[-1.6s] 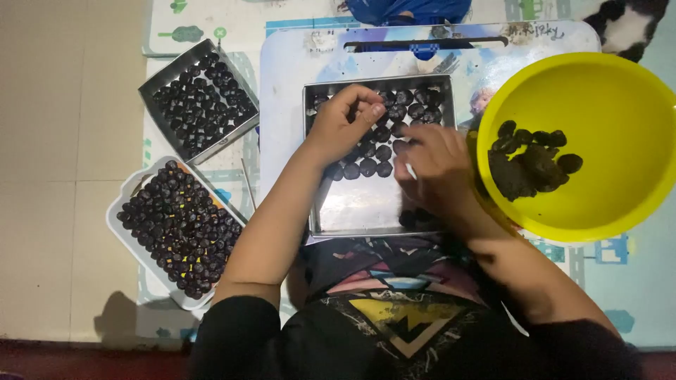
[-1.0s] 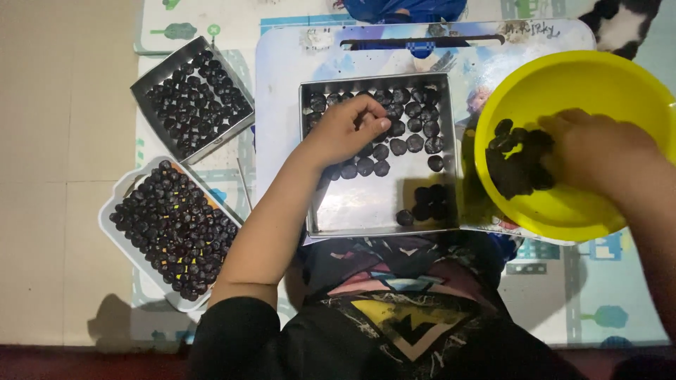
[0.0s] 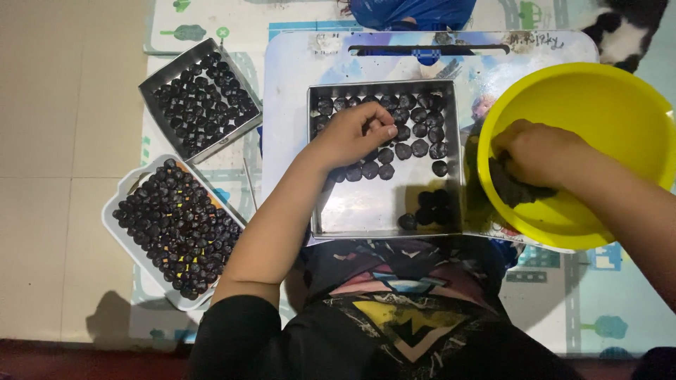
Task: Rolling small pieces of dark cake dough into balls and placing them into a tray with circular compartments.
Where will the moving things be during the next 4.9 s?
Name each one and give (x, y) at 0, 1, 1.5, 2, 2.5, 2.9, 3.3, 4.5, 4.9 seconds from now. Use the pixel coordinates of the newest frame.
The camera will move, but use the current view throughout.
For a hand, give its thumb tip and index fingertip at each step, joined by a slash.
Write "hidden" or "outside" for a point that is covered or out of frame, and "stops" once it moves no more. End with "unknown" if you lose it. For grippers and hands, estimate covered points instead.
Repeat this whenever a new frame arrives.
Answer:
yellow plastic bowl: (578, 156) (580, 158) (579, 161) (576, 154) (575, 153) (563, 164) (568, 159) stops
large lump of dark dough: (520, 183) (506, 175) (510, 185) (528, 158) (507, 168) (490, 176) (502, 153) (515, 164) (515, 165)
right hand: (501, 164)/(491, 153) (499, 200)/(488, 162) (488, 185)/(493, 166) (509, 167)/(529, 125) (507, 197)/(487, 140) (477, 188)/(474, 155) (500, 163)/(509, 140) (530, 168)/(526, 148) (532, 169)/(525, 150)

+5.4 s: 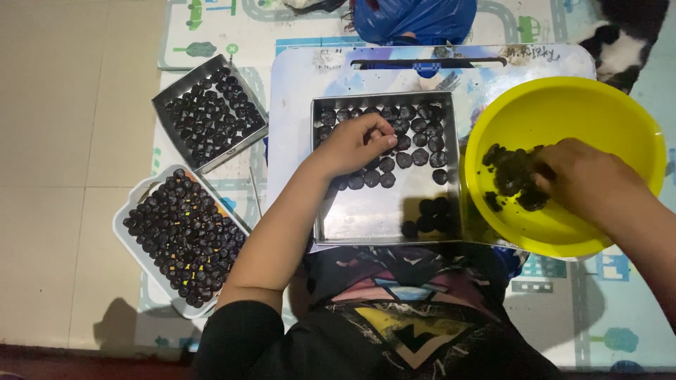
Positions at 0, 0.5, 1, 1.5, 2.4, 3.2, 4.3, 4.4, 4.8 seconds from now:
small dark dough ball: hidden hidden hidden hidden (401, 144) hidden (404, 151) (407, 151) (405, 157)
left hand: (393, 139)/(392, 138) (392, 139)/(391, 139) (390, 137)/(390, 137) (383, 116)/(389, 125) (397, 134)/(397, 153) (403, 151)/(393, 164) (398, 145)/(392, 152) (402, 145)/(396, 159) (395, 155)/(399, 154)
right hand: (534, 176)/(539, 164) (566, 163)/(553, 136) (426, 237)/(428, 226) (388, 169)/(412, 185) (394, 151)/(393, 131) (390, 161)/(388, 138) (394, 153)/(392, 132) (392, 156)/(398, 136) (387, 158)/(393, 144)

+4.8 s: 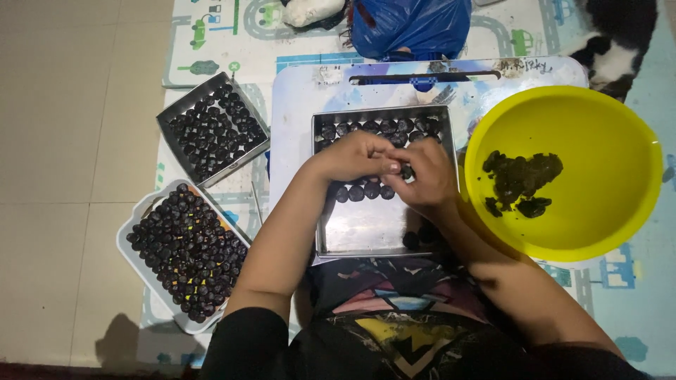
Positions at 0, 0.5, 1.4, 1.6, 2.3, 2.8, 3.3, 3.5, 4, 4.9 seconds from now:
small dark dough ball: (405, 168) (404, 168) (404, 169) (403, 168) (404, 160) (401, 154) (400, 144) (398, 142) (400, 149) (404, 150)
left hand: (395, 166)/(398, 164) (399, 161)/(401, 165) (397, 168)/(395, 169) (396, 161)/(393, 165) (398, 162)/(399, 164) (395, 151)/(394, 159) (398, 151)/(404, 141) (395, 151)/(399, 136) (398, 149)/(397, 143) (398, 154)/(401, 144)
right hand: (386, 169)/(392, 155) (388, 166)/(391, 155) (388, 169)/(388, 157) (388, 167)/(389, 150) (391, 161)/(398, 150) (390, 161)/(393, 140) (400, 155)/(408, 130) (406, 153)/(406, 130) (397, 158)/(401, 134) (401, 159)/(405, 130)

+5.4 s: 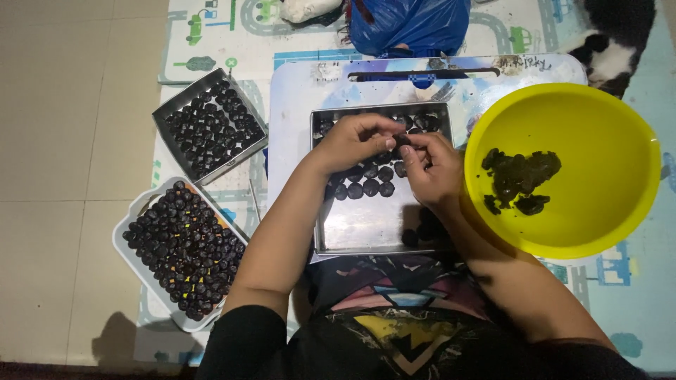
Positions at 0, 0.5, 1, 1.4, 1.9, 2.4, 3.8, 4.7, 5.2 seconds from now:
left hand: (398, 142)/(401, 128) (396, 144)/(397, 133) (396, 145)/(398, 135) (397, 152)/(395, 139) (395, 145)/(396, 135) (397, 146)/(397, 138) (399, 143)/(399, 142) (397, 149)/(400, 145) (398, 145)/(401, 149)
right hand: (407, 149)/(406, 139) (408, 148)/(406, 138) (407, 153)/(406, 140) (404, 150)/(403, 140) (404, 150)/(405, 143) (407, 151)/(410, 132) (403, 157)/(409, 140) (394, 157)/(398, 151) (404, 153)/(395, 169)

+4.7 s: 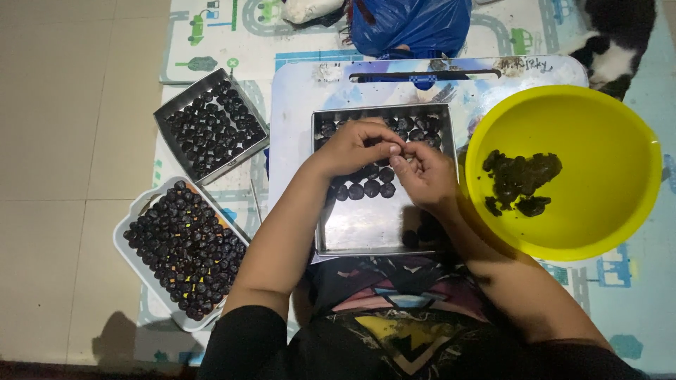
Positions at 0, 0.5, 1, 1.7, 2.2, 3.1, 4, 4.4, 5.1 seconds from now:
small dark dough ball: (402, 151) (403, 150) (404, 145) (403, 145) (402, 141) (401, 140) (402, 186) stops
left hand: (398, 150)/(401, 145) (399, 146)/(401, 149) (400, 150)/(403, 141) (397, 145)/(399, 134) (397, 145)/(399, 136) (396, 143)/(400, 123) (389, 121)/(396, 125) (393, 127)/(396, 133) (392, 125)/(394, 134)
right hand: (394, 157)/(398, 152) (404, 154)/(396, 170) (407, 149)/(397, 170) (406, 151)/(399, 153) (411, 151)/(411, 140) (407, 152)/(410, 140) (406, 192)/(405, 174) (405, 198)/(412, 185) (390, 213)/(390, 205)

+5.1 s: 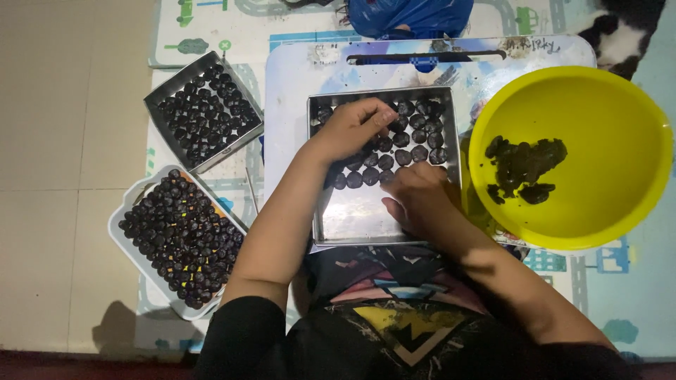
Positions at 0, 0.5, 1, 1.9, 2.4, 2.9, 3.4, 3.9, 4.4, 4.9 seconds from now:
large lump of dark dough: (526, 163) (526, 163) (513, 168) (512, 169) (512, 169) (517, 168) (525, 164) stops
small piece of dark dough: hidden hidden hidden hidden hidden (544, 156) (582, 121) (477, 135) (399, 145) (398, 154)
left hand: (391, 110)/(393, 119) (391, 113)/(392, 123) (392, 116)/(394, 123) (393, 115)/(394, 125) (393, 116)/(393, 126) (392, 117)/(391, 128) (392, 117)/(392, 128) (392, 116)/(392, 127) (382, 122)/(403, 116) (396, 152)/(395, 144)
right hand: (389, 201)/(389, 193) (522, 201)/(513, 157) (519, 193)/(526, 155) (516, 182)/(528, 170) (518, 170)/(531, 164) (544, 169)/(539, 140) (562, 139)/(593, 96) (497, 166)/(488, 168) (401, 167)/(403, 140) (396, 167)/(403, 134)

